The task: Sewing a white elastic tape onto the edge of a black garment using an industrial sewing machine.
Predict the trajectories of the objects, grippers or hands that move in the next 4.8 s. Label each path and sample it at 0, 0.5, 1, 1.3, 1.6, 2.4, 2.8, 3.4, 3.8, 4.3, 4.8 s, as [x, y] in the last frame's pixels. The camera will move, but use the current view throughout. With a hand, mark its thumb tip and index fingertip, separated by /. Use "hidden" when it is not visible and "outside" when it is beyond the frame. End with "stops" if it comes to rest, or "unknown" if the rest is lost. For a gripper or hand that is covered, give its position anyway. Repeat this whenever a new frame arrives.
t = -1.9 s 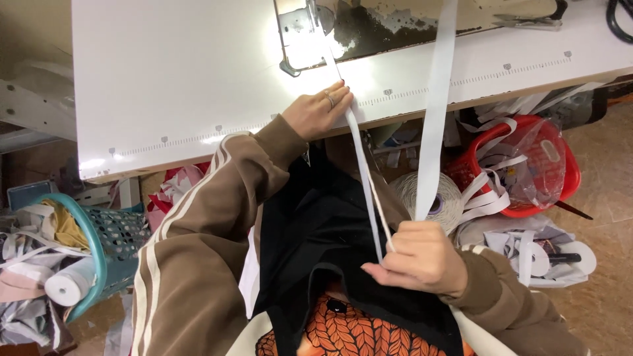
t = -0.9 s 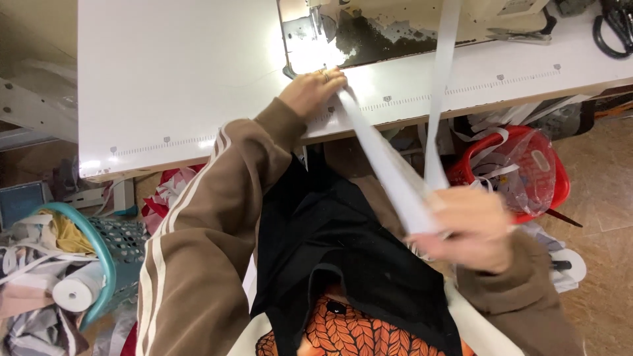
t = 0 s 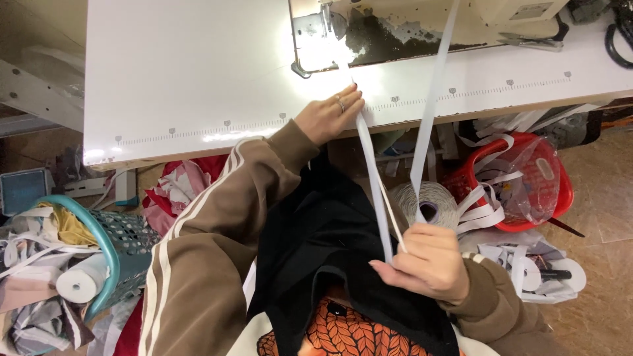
white fabric tape: [375, 188] [369, 187] [406, 174] [404, 176] [364, 174] [369, 182] [370, 185] [364, 177] [360, 164] [409, 153] [366, 179]
thin cream cord: [391, 213] [381, 214] [426, 176] [437, 198] [380, 209] [383, 214] [386, 217] [381, 211] [374, 202] [439, 156] [378, 207]
left hand: [346, 109]/[363, 100] [352, 112]/[362, 103] [352, 106]/[364, 102] [343, 84]/[358, 77] [336, 89]/[353, 74] [341, 101]/[358, 90] [350, 103]/[359, 97] [339, 99]/[352, 88] [342, 86]/[354, 68] [346, 89]/[352, 87] [345, 106]/[363, 97]
right hand: [369, 258]/[409, 270] [361, 265]/[396, 269] [434, 249]/[436, 251] [436, 279]/[451, 280] [363, 276]/[401, 280] [363, 275]/[397, 279] [364, 279]/[396, 281] [363, 265]/[398, 273] [356, 245]/[387, 254] [455, 225]/[445, 228] [360, 251]/[397, 261]

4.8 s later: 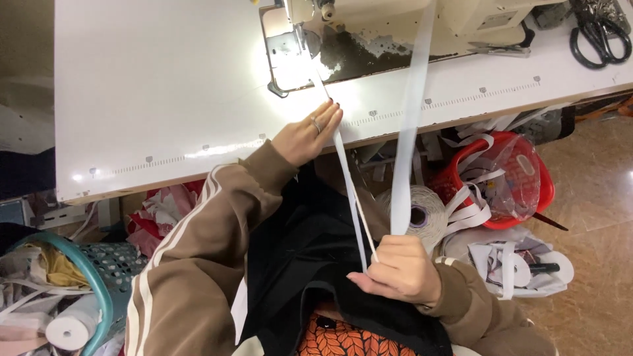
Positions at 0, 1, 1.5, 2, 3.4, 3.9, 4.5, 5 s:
white fabric tape: [350, 196] [399, 163] [348, 194] [352, 191] [355, 176] [382, 106] [343, 176] [377, 153]
thin cream cord: [364, 223] [433, 161] [361, 223] [370, 214] [377, 208] [386, 101] [352, 168] [366, 202]
left hand: [325, 121]/[341, 112] [313, 97]/[329, 95] [314, 119]/[332, 103] [322, 110]/[332, 100] [307, 90]/[329, 78] [318, 101]/[327, 84] [306, 97]/[331, 81] [332, 174]/[339, 163]
right hand: [348, 272]/[385, 279] [452, 216]/[449, 228] [345, 275]/[385, 280] [353, 278]/[391, 282] [367, 263]/[386, 270] [431, 120]/[432, 137] [350, 229]/[363, 234] [426, 232]/[407, 216]

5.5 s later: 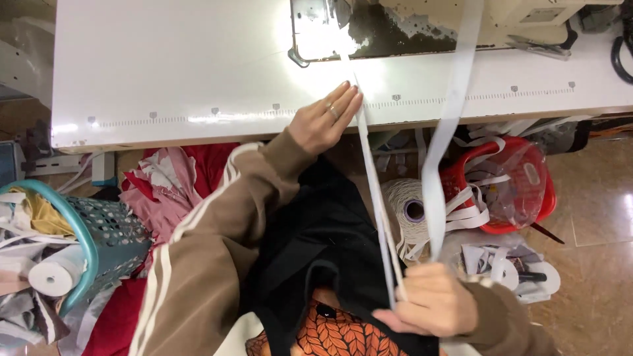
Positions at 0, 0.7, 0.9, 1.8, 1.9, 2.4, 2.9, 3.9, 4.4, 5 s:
white fabric tape: [377, 208] [365, 167] [360, 172] [359, 176] [355, 187] [361, 189] [359, 189] [367, 171] [377, 164] [381, 185]
thin cream cord: [390, 237] [384, 193] [376, 206] [373, 209] [364, 209] [376, 218] [371, 214] [388, 205] [401, 185] [404, 212]
left hand: [354, 100]/[362, 96] [332, 61]/[356, 48] [331, 80]/[354, 61] [332, 89]/[358, 65] [329, 103]/[361, 86] [332, 97]/[356, 73] [337, 99]/[361, 85] [335, 75]/[357, 67] [331, 73]/[352, 64] [337, 85]/[362, 71]
right hand: [374, 311]/[407, 315] [367, 258]/[404, 272] [355, 258]/[388, 272] [347, 264]/[381, 276] [340, 272]/[377, 279] [354, 286]/[376, 290] [348, 273]/[379, 281] [362, 261]/[389, 268] [399, 259]/[398, 260] [386, 276]/[407, 281]

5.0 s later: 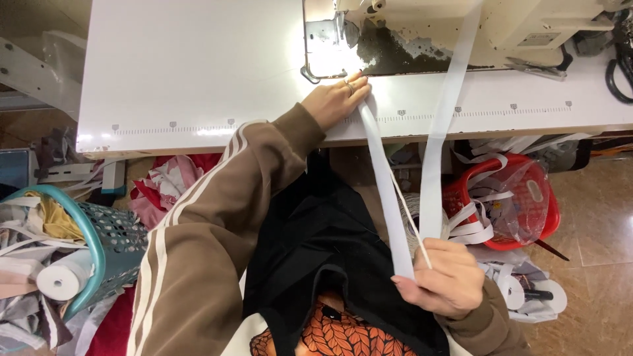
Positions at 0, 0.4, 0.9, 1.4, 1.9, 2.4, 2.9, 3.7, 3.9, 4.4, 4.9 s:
white fabric tape: [387, 193] [378, 187] [383, 196] [373, 194] [368, 180] [370, 181] [371, 196] [367, 198] [374, 188] [374, 176] [369, 175]
thin cream cord: [409, 220] [396, 219] [403, 225] [382, 221] [381, 215] [386, 212] [382, 220] [376, 220] [389, 213] [393, 203] [381, 209]
left hand: [345, 99]/[369, 87] [338, 82]/[369, 71] [349, 101]/[370, 88] [349, 113]/[372, 94] [339, 82]/[366, 71] [343, 88]/[373, 77] [355, 107]/[378, 95] [360, 124]/[381, 112] [358, 109]/[381, 97] [340, 67]/[371, 59] [350, 113]/[364, 106]
right hand: [393, 277]/[413, 283] [375, 287]/[401, 289] [387, 292]/[421, 294] [361, 276]/[395, 281] [361, 270]/[401, 279] [365, 267]/[405, 277] [360, 280]/[401, 287] [353, 270]/[388, 277] [367, 262]/[398, 274] [379, 259]/[417, 273] [363, 243]/[395, 257]

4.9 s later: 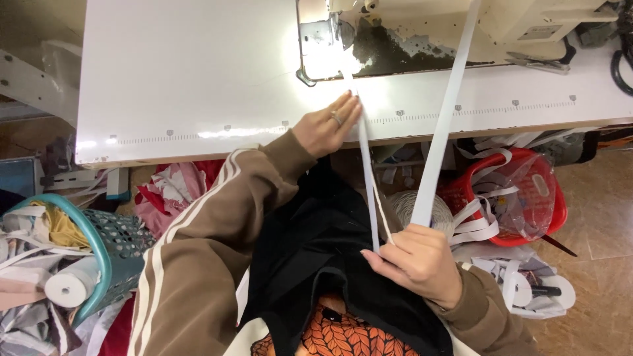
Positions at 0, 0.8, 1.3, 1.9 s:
white fabric tape: [368, 178] [369, 185] [367, 142] [377, 151]
thin cream cord: [382, 213] [384, 205] [384, 159] [395, 166]
left hand: [348, 114]/[362, 107] [357, 116]/[365, 112] [334, 81]/[360, 69] [351, 101]/[351, 80]
right hand: [363, 248]/[396, 262] [367, 250]/[394, 265] [371, 207]/[396, 222] [387, 200]/[390, 205]

